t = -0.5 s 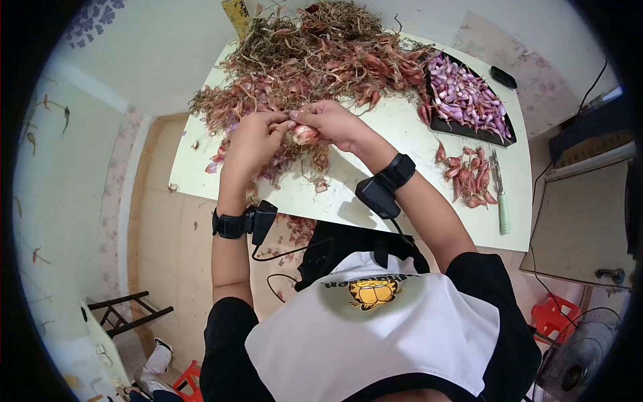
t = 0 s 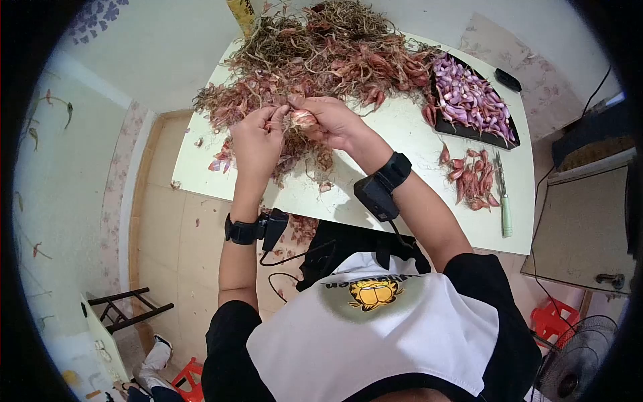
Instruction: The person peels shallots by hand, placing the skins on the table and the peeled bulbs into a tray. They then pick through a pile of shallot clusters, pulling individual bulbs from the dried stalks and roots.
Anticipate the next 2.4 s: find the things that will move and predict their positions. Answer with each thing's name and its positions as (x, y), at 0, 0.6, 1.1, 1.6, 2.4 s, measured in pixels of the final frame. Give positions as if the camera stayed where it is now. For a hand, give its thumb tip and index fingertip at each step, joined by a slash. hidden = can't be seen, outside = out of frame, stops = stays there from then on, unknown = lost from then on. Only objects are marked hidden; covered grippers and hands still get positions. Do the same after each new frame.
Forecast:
shallot cluster with papery skin: (304, 123) (302, 140) (305, 139) (310, 136) hidden
single pink shallot bulb: hidden hidden (281, 106) (301, 97) (470, 137)
left hand: (282, 118)/(279, 116) (288, 109)/(286, 109) (271, 101)/(283, 104) (285, 98)/(291, 109) (472, 135)/(470, 120)
right hand: (292, 98)/(291, 114) (291, 110)/(295, 129) (291, 118)/(288, 108) (299, 112)/(299, 119) (338, 116)/(336, 122)

